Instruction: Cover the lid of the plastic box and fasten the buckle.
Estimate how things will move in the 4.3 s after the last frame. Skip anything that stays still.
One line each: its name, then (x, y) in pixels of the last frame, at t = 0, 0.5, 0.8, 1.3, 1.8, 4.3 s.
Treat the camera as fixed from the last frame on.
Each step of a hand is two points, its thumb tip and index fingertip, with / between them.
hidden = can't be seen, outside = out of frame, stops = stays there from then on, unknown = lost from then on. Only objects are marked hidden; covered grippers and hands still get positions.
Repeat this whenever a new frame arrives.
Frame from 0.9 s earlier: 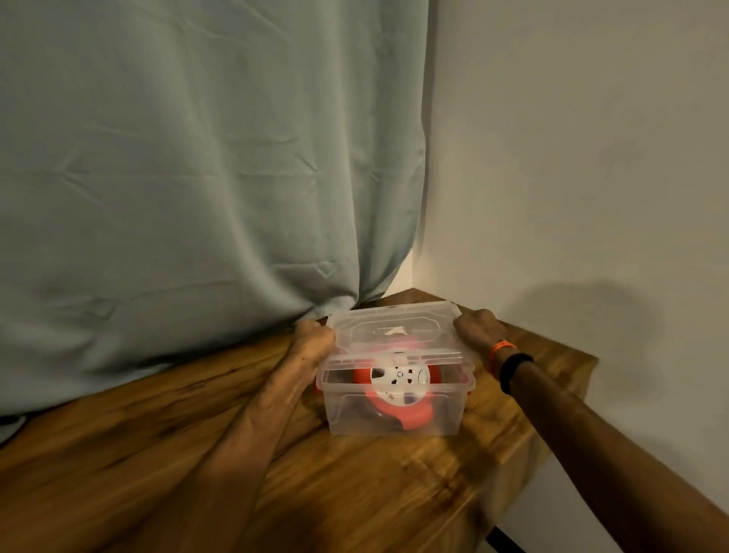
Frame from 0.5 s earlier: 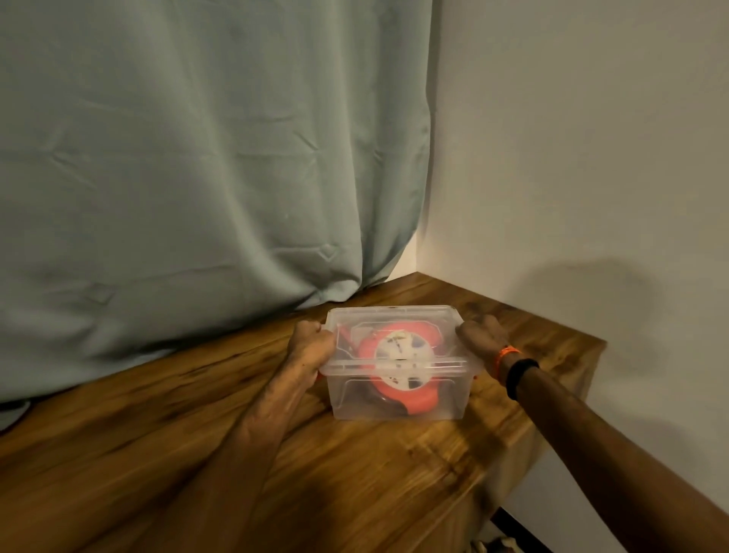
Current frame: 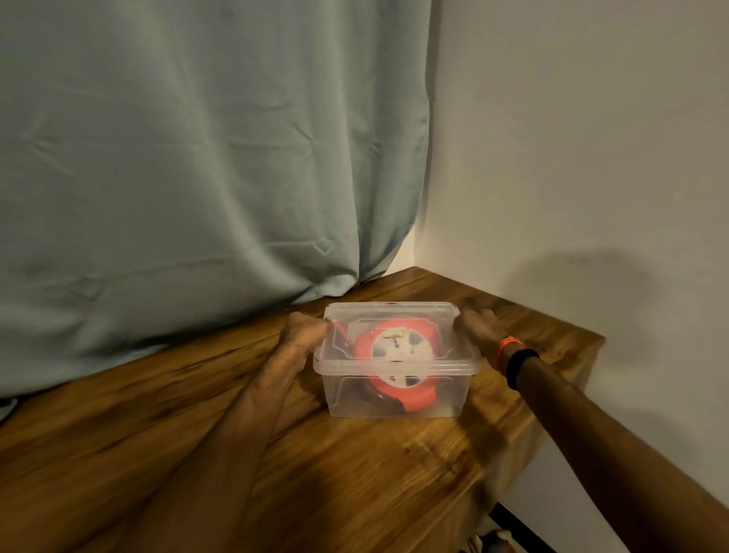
clear plastic lid: (395, 336) (396, 340) (395, 339) (395, 339) (395, 340) (507, 269)
clear plastic box with red buckles: (395, 381) (395, 381) (395, 381) (395, 381) (394, 383) (503, 287)
left hand: (331, 323)/(320, 329) (332, 324)/(331, 330) (338, 319)/(335, 333) (334, 336)/(329, 349) (331, 332)/(314, 331) (484, 281)/(481, 250)
right hand: (457, 321)/(455, 328) (453, 316)/(448, 328) (450, 322)/(442, 333) (455, 332)/(458, 339) (465, 325)/(470, 344) (484, 269)/(506, 259)

